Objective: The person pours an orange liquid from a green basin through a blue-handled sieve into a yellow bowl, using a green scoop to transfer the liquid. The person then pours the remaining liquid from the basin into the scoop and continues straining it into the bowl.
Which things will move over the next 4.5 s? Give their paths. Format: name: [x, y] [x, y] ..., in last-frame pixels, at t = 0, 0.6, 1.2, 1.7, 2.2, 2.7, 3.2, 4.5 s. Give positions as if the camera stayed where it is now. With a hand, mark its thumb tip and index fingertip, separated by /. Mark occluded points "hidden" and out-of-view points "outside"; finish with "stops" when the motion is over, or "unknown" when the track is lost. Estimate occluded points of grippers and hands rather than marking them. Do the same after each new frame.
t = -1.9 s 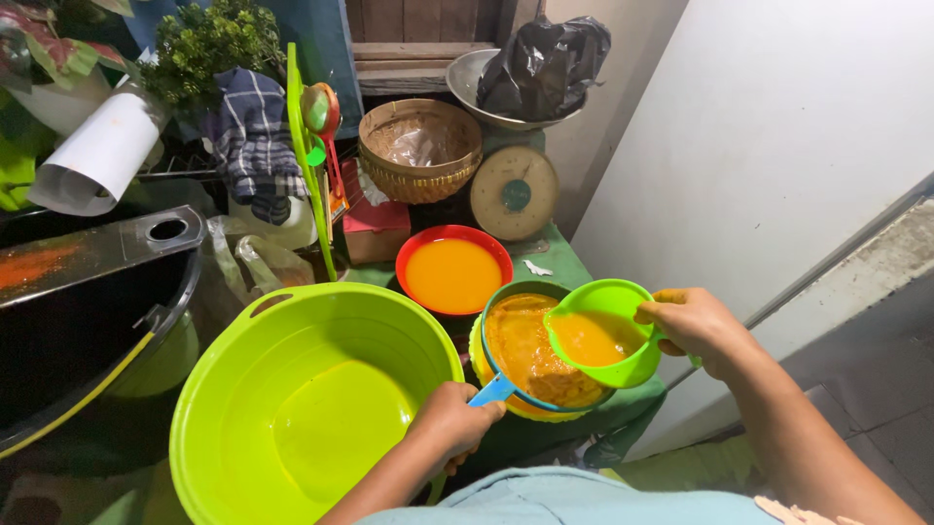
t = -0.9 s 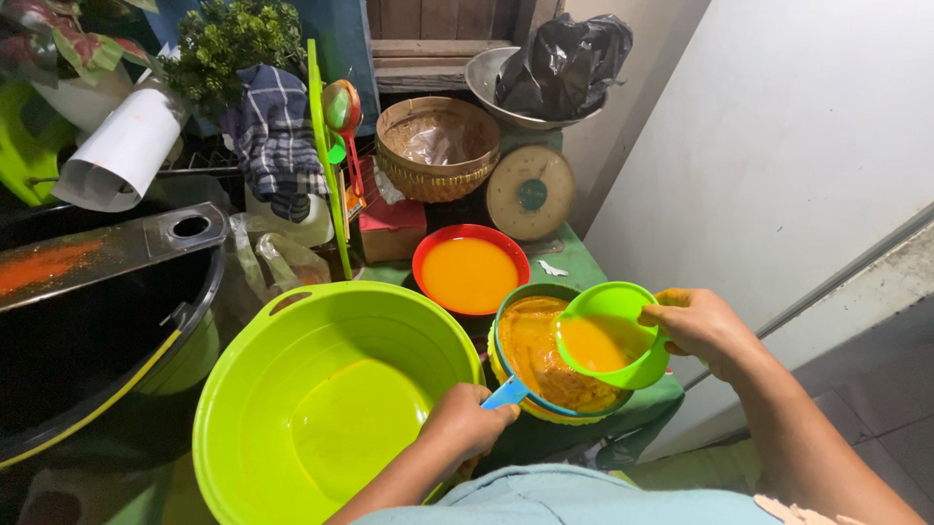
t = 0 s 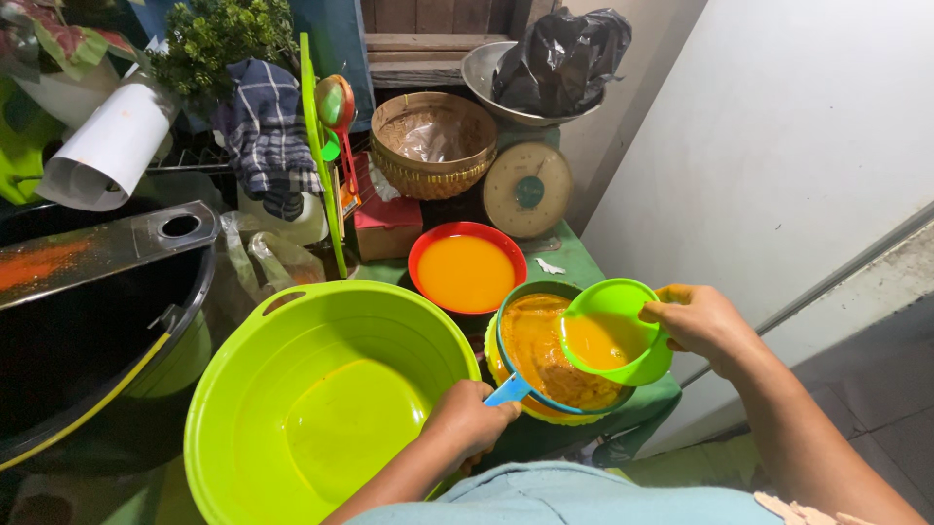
green plastic scoop with spout: [616, 332] [616, 331] [614, 332] [616, 323] [632, 323] [651, 315] [678, 310] [677, 310]
right hand: [646, 310]/[648, 304] [641, 310]/[648, 300] [637, 310]/[645, 303] [657, 305]/[648, 311] [670, 305]/[663, 312] [691, 286]/[681, 295] [711, 265]/[709, 275] [699, 267]/[704, 269]

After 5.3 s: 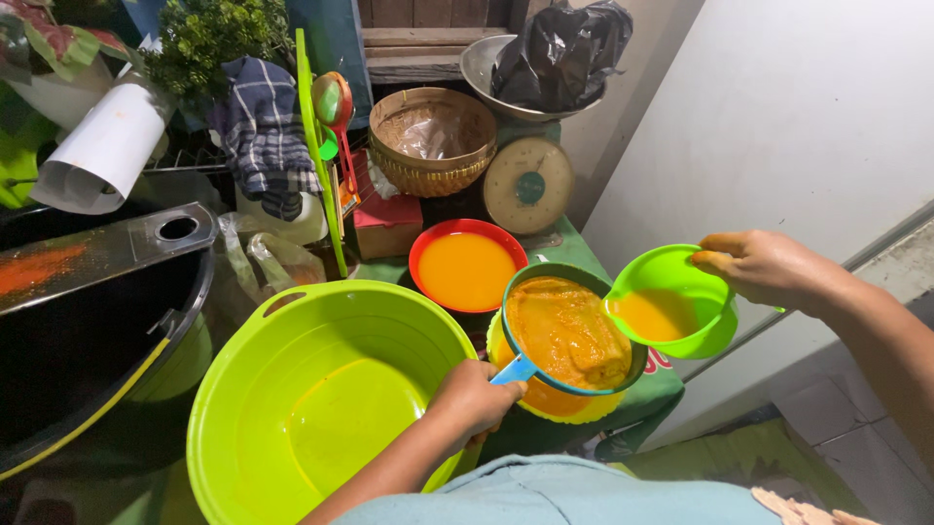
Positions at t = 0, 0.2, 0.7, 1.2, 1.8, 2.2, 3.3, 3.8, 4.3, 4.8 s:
right hand: [694, 260]/[697, 256] [691, 260]/[694, 256] [689, 256]/[691, 252] [687, 255]/[688, 249] [689, 254]/[689, 246] [687, 255]/[689, 246] [682, 256]/[683, 248] stops

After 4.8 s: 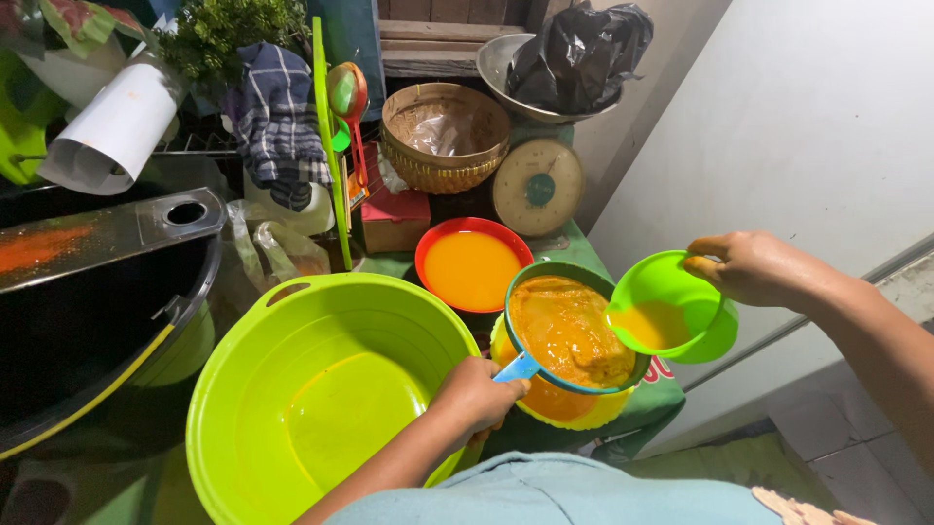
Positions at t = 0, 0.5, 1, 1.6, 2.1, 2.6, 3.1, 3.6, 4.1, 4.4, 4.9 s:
green plastic scoop with spout: [673, 306] [674, 305] [678, 302] [683, 298] [682, 295] [675, 291] [657, 289] [642, 275] [633, 270] [635, 275] [639, 253]
right hand: [689, 265]/[686, 255] [689, 264]/[688, 254] [691, 263]/[688, 252] [694, 260]/[691, 245] [693, 259]/[688, 245] [684, 257]/[678, 242] [662, 260]/[656, 239] [648, 287]/[633, 247] [650, 295]/[626, 255] [651, 298]/[627, 259] [681, 250]/[681, 229]

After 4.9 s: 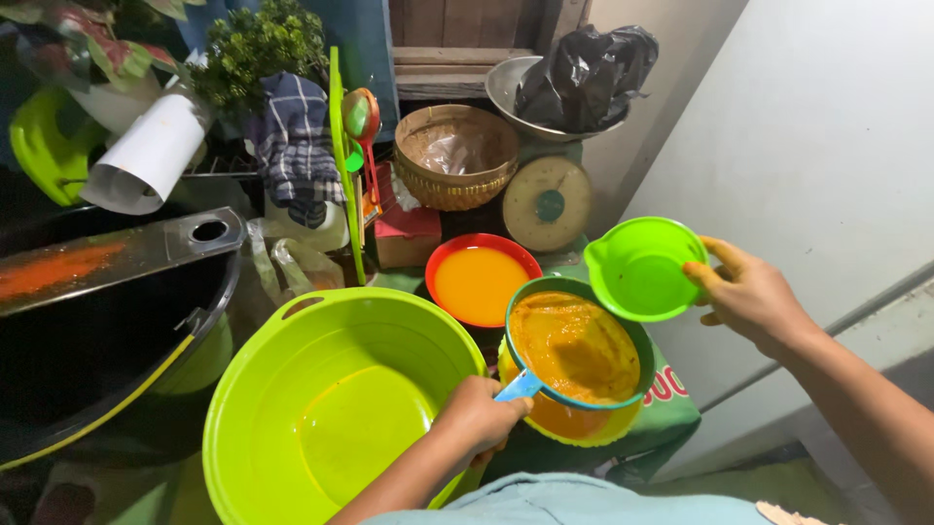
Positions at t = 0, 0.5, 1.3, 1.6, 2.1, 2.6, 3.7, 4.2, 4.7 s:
green plastic scoop with spout: [647, 270] [666, 243] [633, 241] [625, 242] [625, 249] [630, 262] [639, 264] [638, 255] [615, 232]
left hand: [529, 402]/[511, 422] [540, 422]/[527, 440] [546, 432]/[534, 443] [546, 433]/[534, 447] [543, 434]/[531, 448] [546, 433]/[536, 447] [546, 430]/[539, 450] [546, 433]/[538, 451] [547, 443]/[538, 459]
right hand: [688, 268]/[689, 246] [694, 244]/[680, 248] [641, 236]/[626, 238] [633, 240]/[616, 243] [632, 245]/[615, 245] [637, 255]/[625, 256] [644, 254]/[632, 256] [649, 251]/[636, 252] [617, 230]/[606, 229]

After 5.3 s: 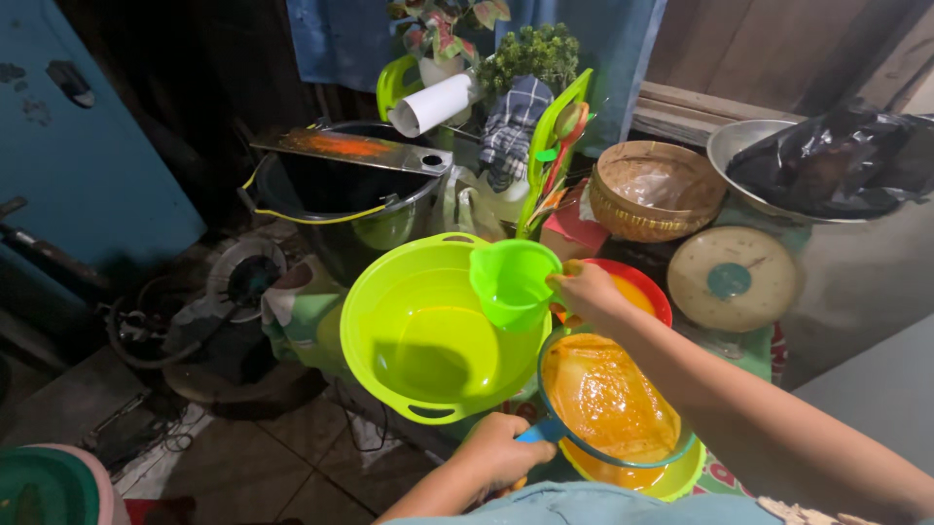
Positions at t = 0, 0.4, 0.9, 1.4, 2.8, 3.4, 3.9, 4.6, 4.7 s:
green plastic scoop with spout: [515, 284] [593, 283] [592, 288] [614, 314] [442, 338] stops
blue-handled sieve: [614, 397] [620, 394] [621, 391] [626, 396] [626, 388] [642, 395] [639, 395] stops
left hand: [551, 451]/[534, 461] [554, 448]/[540, 457] [554, 441]/[540, 450] [557, 444]/[543, 453] [563, 443]/[549, 452] [575, 450]/[561, 458] [578, 448]/[560, 460] [576, 458]/[563, 471] [574, 452]/[560, 468]
right hand: [550, 278]/[554, 276] [639, 284]/[629, 290] [641, 281]/[634, 288] [662, 305]/[659, 302] [633, 369]/[618, 355] [616, 404]/[593, 386] [638, 422]/[618, 410] [664, 438]/[665, 450] [663, 448]/[659, 451]

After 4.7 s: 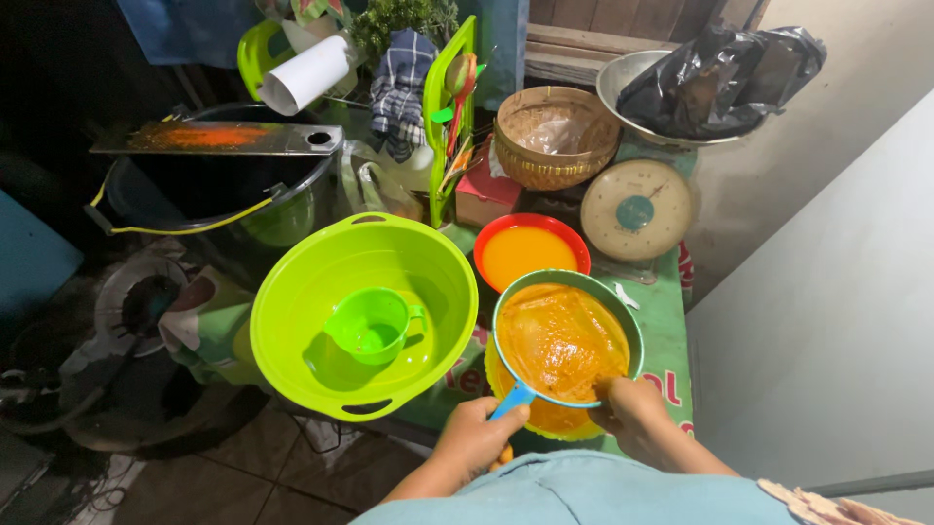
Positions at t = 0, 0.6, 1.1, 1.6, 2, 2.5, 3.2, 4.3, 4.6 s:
green plastic scoop with spout: [371, 325] [371, 325] [370, 322] [402, 271] [514, 266] [633, 327] [625, 368] stops
blue-handled sieve: [568, 338] [573, 351] [581, 347] [544, 352] [502, 350] [444, 347] [434, 348] [442, 315] [447, 319]
lime green basin: [365, 316] [361, 317] [368, 314] [405, 260] [537, 258] [671, 328] [644, 377] stops
yellow bowl: [553, 375] [553, 375] [555, 371] [525, 370] [492, 354] [453, 334] [447, 331] [441, 348] [442, 350]
left hand: [519, 405]/[510, 422] [375, 390]/[375, 387] [361, 402]/[357, 394] [378, 362]/[374, 356] [456, 347]/[456, 336] [568, 360]/[562, 352] [557, 378]/[551, 366] [358, 379]/[356, 377] [404, 376]/[405, 380]
right hand: [601, 379]/[598, 382] [610, 386]/[608, 387] [616, 383]/[618, 386] [581, 380]/[582, 384] [524, 370]/[524, 369] [501, 371]/[502, 371] [488, 366]/[488, 366] [471, 349]/[469, 344] [479, 349]/[479, 346]

